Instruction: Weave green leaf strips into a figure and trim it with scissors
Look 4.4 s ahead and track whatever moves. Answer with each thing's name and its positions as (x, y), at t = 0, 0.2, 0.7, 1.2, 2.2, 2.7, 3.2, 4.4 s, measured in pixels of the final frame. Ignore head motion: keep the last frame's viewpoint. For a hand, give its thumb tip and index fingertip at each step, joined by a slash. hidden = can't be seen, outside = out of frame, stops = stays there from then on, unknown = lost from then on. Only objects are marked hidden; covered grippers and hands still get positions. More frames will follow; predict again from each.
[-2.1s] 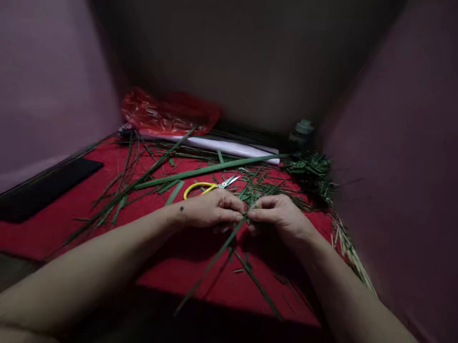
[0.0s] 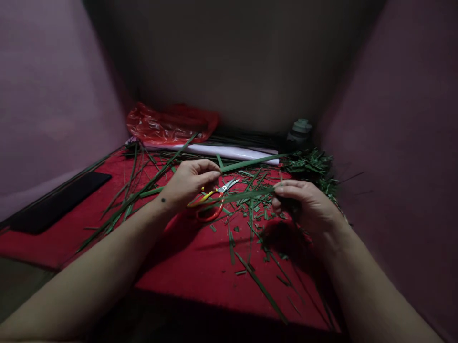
woven green leaf figure: (278, 192) (292, 189) (293, 190) (286, 190) (272, 190) (274, 192) (269, 192) (263, 191)
left hand: (222, 175)/(223, 177) (234, 193)/(235, 196) unknown
right hand: (275, 190)/(276, 193) (286, 181)/(287, 184) (287, 182)/(288, 186) (281, 182)/(280, 186) (273, 186)/(270, 186) (273, 186)/(269, 186) (269, 189)/(267, 188) (267, 195)/(259, 193)

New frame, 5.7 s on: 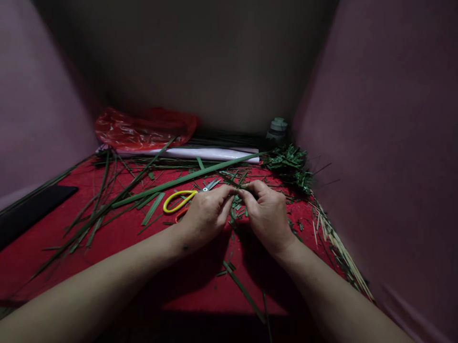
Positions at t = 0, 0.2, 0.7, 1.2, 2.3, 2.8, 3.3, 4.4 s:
woven green leaf figure: (239, 190) (238, 190) (240, 191) (249, 188) (256, 187) (251, 188) (247, 187) (244, 192)
yellow and red handled scissors: (192, 196) (192, 196) (192, 196) (192, 196) hidden (178, 224) (183, 217) (171, 213)
left hand: (233, 199)/(240, 195) (232, 201)/(238, 198) (205, 177)/(205, 178) (202, 184)/(202, 189) unknown
right hand: (244, 190)/(239, 193) (244, 192)/(240, 196) (242, 191)/(240, 200) (248, 183)/(248, 189) (254, 177)/(254, 181) (249, 181)/(248, 186) (246, 184)/(244, 189) (243, 188)/(242, 194)

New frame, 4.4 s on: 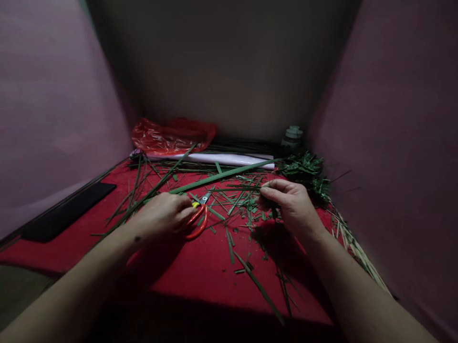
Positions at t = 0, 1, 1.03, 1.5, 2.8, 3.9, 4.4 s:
woven green leaf figure: (263, 193) (253, 197) (253, 197) (250, 200) (251, 199) (250, 204) (248, 207)
yellow and red handled scissors: (198, 209) (186, 211) stops
left hand: (198, 205)/(193, 211) (241, 198)/(242, 199) (241, 198)/(242, 199) (248, 203)/(248, 207) (253, 195)/(250, 197) (254, 197)/(247, 193) (251, 202)/(253, 179)
right hand: (263, 189)/(262, 195) (256, 197)/(254, 202) (255, 197)/(253, 202) (254, 203)/(249, 204) (256, 204)/(249, 212) (254, 205)/(250, 211) (251, 211)/(240, 211)

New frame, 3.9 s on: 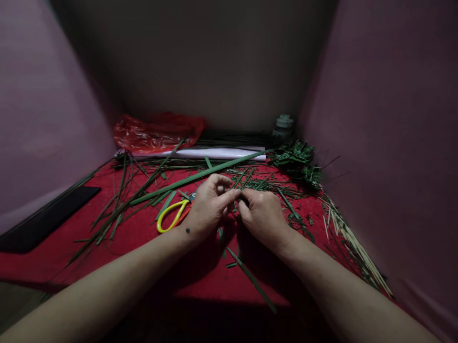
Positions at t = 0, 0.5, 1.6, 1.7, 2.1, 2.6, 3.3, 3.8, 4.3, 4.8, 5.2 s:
woven green leaf figure: (239, 197) (236, 200) (231, 203) (230, 202) (234, 195) (234, 196) (234, 198) (231, 207) stops
left hand: (242, 190)/(235, 186) (238, 195)/(241, 172) (230, 190)/(234, 193) (232, 194)/(233, 198) (232, 195)/(229, 203) (231, 194)/(230, 202) (219, 196)/(220, 200) (216, 180)/(216, 185) (219, 185)/(222, 182) (221, 191)/(220, 186) (224, 189)/(223, 188)
right hand: (243, 199)/(240, 204) (240, 204)/(229, 206) (238, 207)/(229, 210) (237, 208)/(229, 212) (239, 199)/(231, 196) (236, 200)/(233, 194) (238, 200)/(237, 194) (234, 212)/(233, 208) (233, 214)/(232, 210) (234, 213)/(232, 208) (233, 215)/(231, 212)

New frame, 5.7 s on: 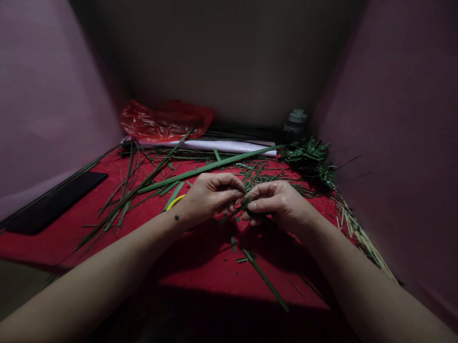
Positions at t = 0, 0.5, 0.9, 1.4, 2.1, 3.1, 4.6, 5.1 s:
woven green leaf figure: (245, 201) (245, 203) (259, 208) (252, 194) (249, 189) (245, 197) stops
left hand: (244, 195)/(247, 194) (245, 200)/(252, 196) (253, 208)/(261, 214) (250, 210)/(256, 214) (248, 184)/(249, 182) (247, 194)/(241, 193) (246, 192)/(238, 199) (247, 193)/(243, 197)
right hand: (250, 209)/(247, 206) (248, 213)/(247, 209) (246, 212)/(245, 210) (251, 197)/(249, 195) (249, 194)/(248, 197) (245, 207)/(241, 206) (244, 208)/(240, 208) (246, 205)/(244, 206)

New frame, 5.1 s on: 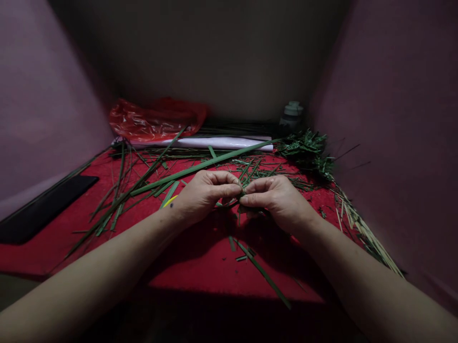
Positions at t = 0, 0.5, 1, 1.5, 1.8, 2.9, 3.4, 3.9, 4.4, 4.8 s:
woven green leaf figure: (241, 193) (239, 199) (237, 204) (237, 206) (238, 204) (246, 189) (246, 190) (246, 187) (248, 187) (237, 178)
left hand: (243, 189)/(239, 193) (241, 190)/(233, 195) (237, 197)/(228, 201) (236, 204)/(232, 207) (238, 201)/(235, 203) (245, 190)/(246, 194) (246, 191)/(246, 196) (241, 186)/(238, 194) (240, 185)/(237, 193) (229, 173)/(226, 176)
right hand: (242, 202)/(240, 203) (241, 208)/(239, 207) (241, 214)/(240, 219) (243, 216)/(236, 222) (242, 213)/(235, 218) (246, 199)/(243, 193) (243, 200)/(247, 183) (242, 197)/(243, 178) (244, 193)/(243, 173) (254, 193)/(259, 200)

